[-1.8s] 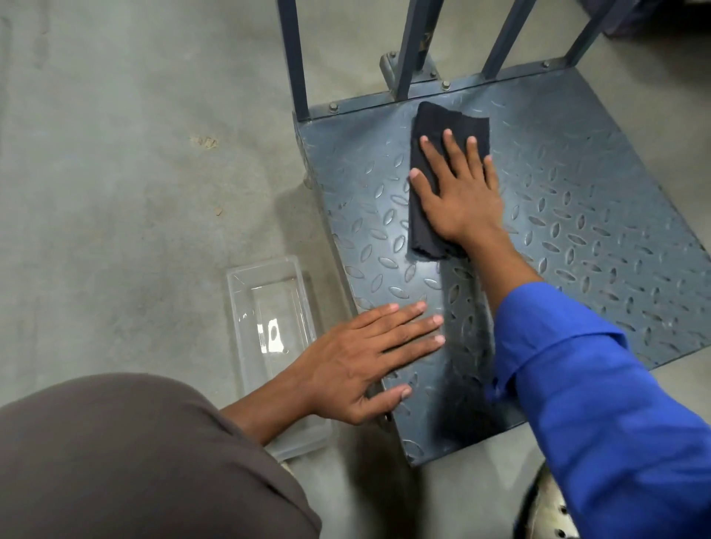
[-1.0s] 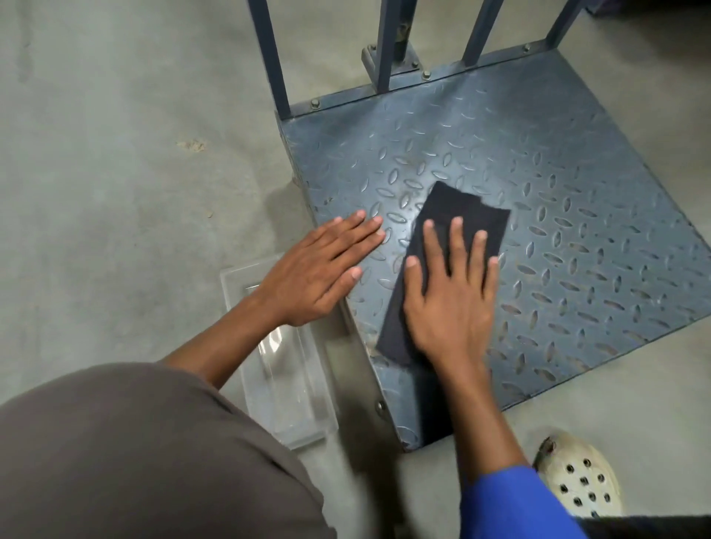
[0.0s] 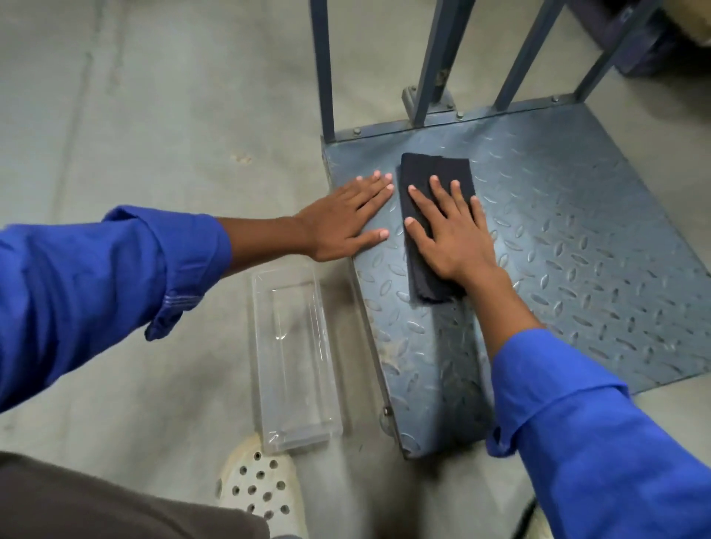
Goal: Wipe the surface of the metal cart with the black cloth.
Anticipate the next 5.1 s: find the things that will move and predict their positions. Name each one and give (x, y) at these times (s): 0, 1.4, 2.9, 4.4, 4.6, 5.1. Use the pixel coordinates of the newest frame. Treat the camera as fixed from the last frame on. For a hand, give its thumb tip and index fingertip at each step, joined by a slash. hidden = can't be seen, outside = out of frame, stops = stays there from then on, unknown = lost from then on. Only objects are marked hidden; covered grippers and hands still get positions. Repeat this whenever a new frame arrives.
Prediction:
black cloth: (439, 224) (424, 183) (434, 235) (420, 302) (424, 250) (413, 259)
left hand: (388, 228)/(389, 180) (453, 357)/(418, 304) (471, 389)/(434, 340) (472, 443)/(437, 381) (478, 448)/(440, 380) (473, 441)/(440, 377)
right hand: (413, 215)/(418, 183) (428, 173)/(400, 145) (447, 202)/(425, 188) (428, 273)/(408, 259) (415, 244)/(391, 220) (410, 251)/(391, 228)

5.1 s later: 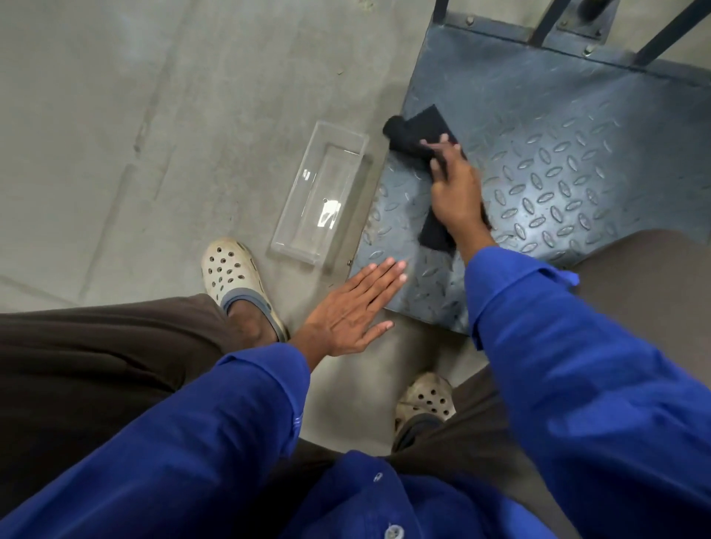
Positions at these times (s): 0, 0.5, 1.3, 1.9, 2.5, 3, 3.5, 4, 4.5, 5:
black cloth: (438, 174) (430, 203) (473, 196) (402, 260) (394, 285) (412, 270) (398, 299) (409, 287) (501, 184) (529, 113)
left hand: (393, 314)/(399, 267) (382, 328)/(395, 272) (385, 283)/(400, 234) (416, 151)/(436, 124) (418, 152)/(437, 120) (417, 151)/(436, 118) (418, 153)/(438, 121) (416, 153)/(436, 121) (421, 138)/(426, 99) (436, 110)/(425, 71)
right hand: (438, 165)/(437, 138) (424, 202)/(402, 177) (482, 186)/(474, 158) (408, 267)/(382, 233) (402, 274)/(377, 249) (423, 291)/(394, 250) (410, 314)/(373, 280) (434, 284)/(410, 247) (486, 172)/(488, 134) (523, 91)/(533, 49)

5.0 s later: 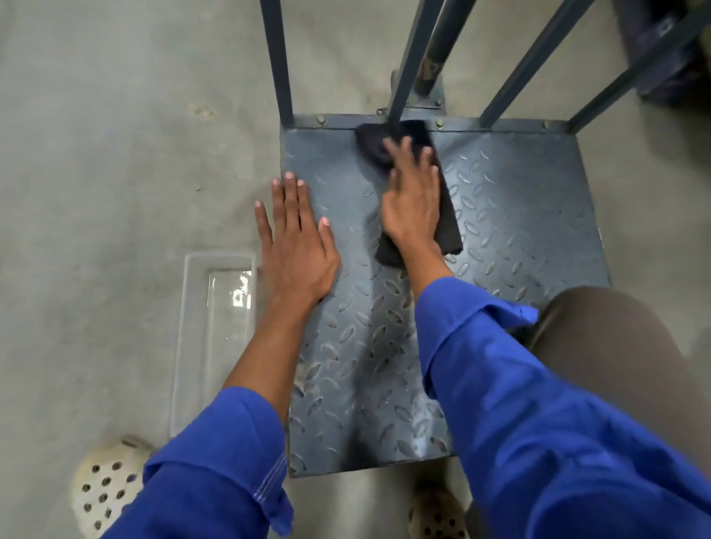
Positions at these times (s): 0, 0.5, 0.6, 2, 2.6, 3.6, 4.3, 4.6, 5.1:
black cloth: (413, 191) (435, 180) (390, 188) (469, 173) (349, 188) (513, 205) (472, 188) (549, 185) (587, 184)
left hand: (320, 214)/(292, 177) (342, 218)/(312, 180) (341, 219)/(311, 181) (375, 256)/(346, 218) (370, 257)/(340, 223) (381, 260)/(351, 223) (422, 243)/(398, 202) (437, 239)/(413, 197) (462, 231)/(442, 187)
right hand: (399, 173)/(393, 134) (424, 151)/(428, 109) (370, 165)/(361, 124) (453, 165)/(456, 123) (362, 181)/(336, 136) (501, 179)/(513, 157) (446, 181)/(442, 149) (537, 167)/(543, 145) (584, 162)/(595, 148)

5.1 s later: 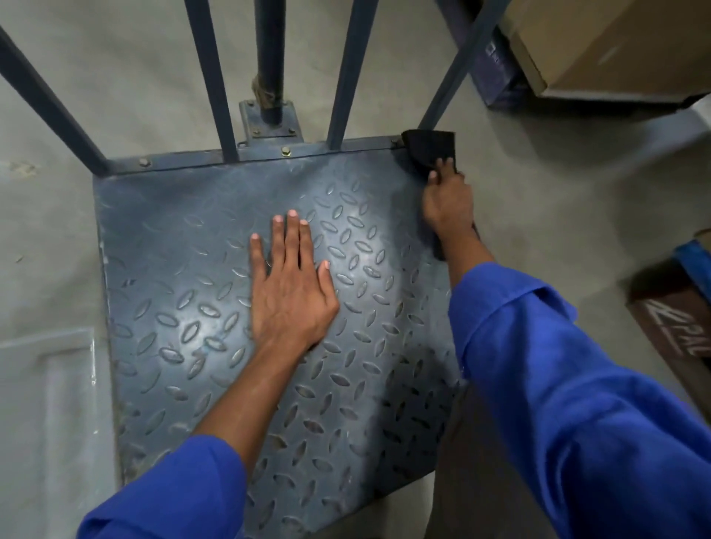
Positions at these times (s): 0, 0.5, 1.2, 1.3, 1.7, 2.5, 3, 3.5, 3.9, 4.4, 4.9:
black cloth: (442, 189) (419, 204) (276, 265) (311, 253) (324, 259) (382, 237) (368, 256) (411, 247) (182, 359) (328, 311) (380, 320)
left hand: (323, 256)/(294, 214) (309, 264)/(279, 227) (225, 392)/(187, 351) (229, 384)/(190, 341) (234, 372)/(194, 332) (296, 328)/(276, 281) (297, 328)/(277, 281) (293, 343)/(271, 300) (229, 466)/(177, 432) (247, 449)/(196, 405) (251, 434)/(200, 385)
right hand: (432, 170)/(442, 155) (404, 188)/(415, 168) (246, 271)/(239, 237) (280, 247)/(281, 215) (305, 260)/(303, 228) (360, 238)/(370, 210) (343, 253)/(344, 235) (398, 235)/(415, 210) (135, 381)/(142, 335) (293, 297)/(304, 255) (346, 294)/(363, 259)

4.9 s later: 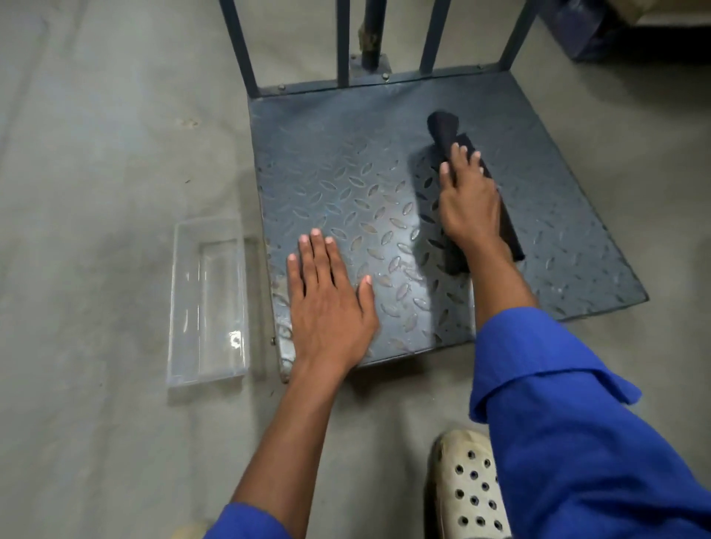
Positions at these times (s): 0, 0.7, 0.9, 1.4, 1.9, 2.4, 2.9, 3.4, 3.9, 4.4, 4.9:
black cloth: (472, 194) (412, 197) (479, 186) (505, 180) (510, 185) (553, 198) (313, 268) (350, 278) (430, 258) (502, 256) (568, 261)
left hand: (363, 272)/(324, 233) (380, 253)/(347, 216) (382, 252)/(349, 214) (381, 252)/(348, 215) (384, 253)/(349, 215) (383, 254)/(349, 216) (347, 360)/(313, 327) (358, 347)/(324, 311) (366, 334)/(336, 300) (364, 335)/(335, 303) (361, 330)/(339, 293)
right hand: (443, 163)/(457, 141) (391, 184)/(393, 161) (455, 172)/(463, 151) (481, 164)/(490, 143) (492, 173)/(499, 151) (531, 181)/(543, 162) (304, 277)/(289, 251) (332, 288)/(314, 254) (412, 264)/(408, 229) (478, 250)/(484, 218) (574, 256)/(579, 232)

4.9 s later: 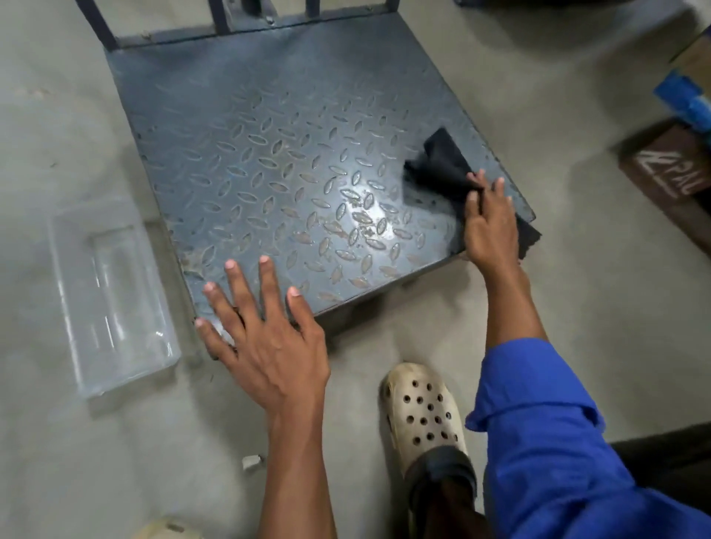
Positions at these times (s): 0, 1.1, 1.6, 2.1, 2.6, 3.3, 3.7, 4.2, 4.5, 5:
black cloth: (469, 194) (359, 254) (415, 210) (453, 209) (475, 198) (378, 185) (342, 156) (334, 192) (262, 138) (265, 108)
left hand: (288, 291)/(257, 260) (224, 188)/(239, 148) (321, 171)/(333, 141) (384, 155)/(397, 128) (410, 151)/(421, 123) (273, 159)/(241, 127) (251, 165)/(215, 131) (195, 163)/(163, 129) (205, 165)/(161, 130) (207, 162)/(162, 123)
right hand: (472, 189)/(475, 166) (328, 241)/(341, 208) (389, 207)/(409, 178) (433, 202)/(444, 183) (456, 198)/(465, 172) (339, 188)/(346, 153) (308, 151)/(307, 130) (289, 186)/(294, 152) (223, 144)/(213, 114) (224, 110)/(214, 83)

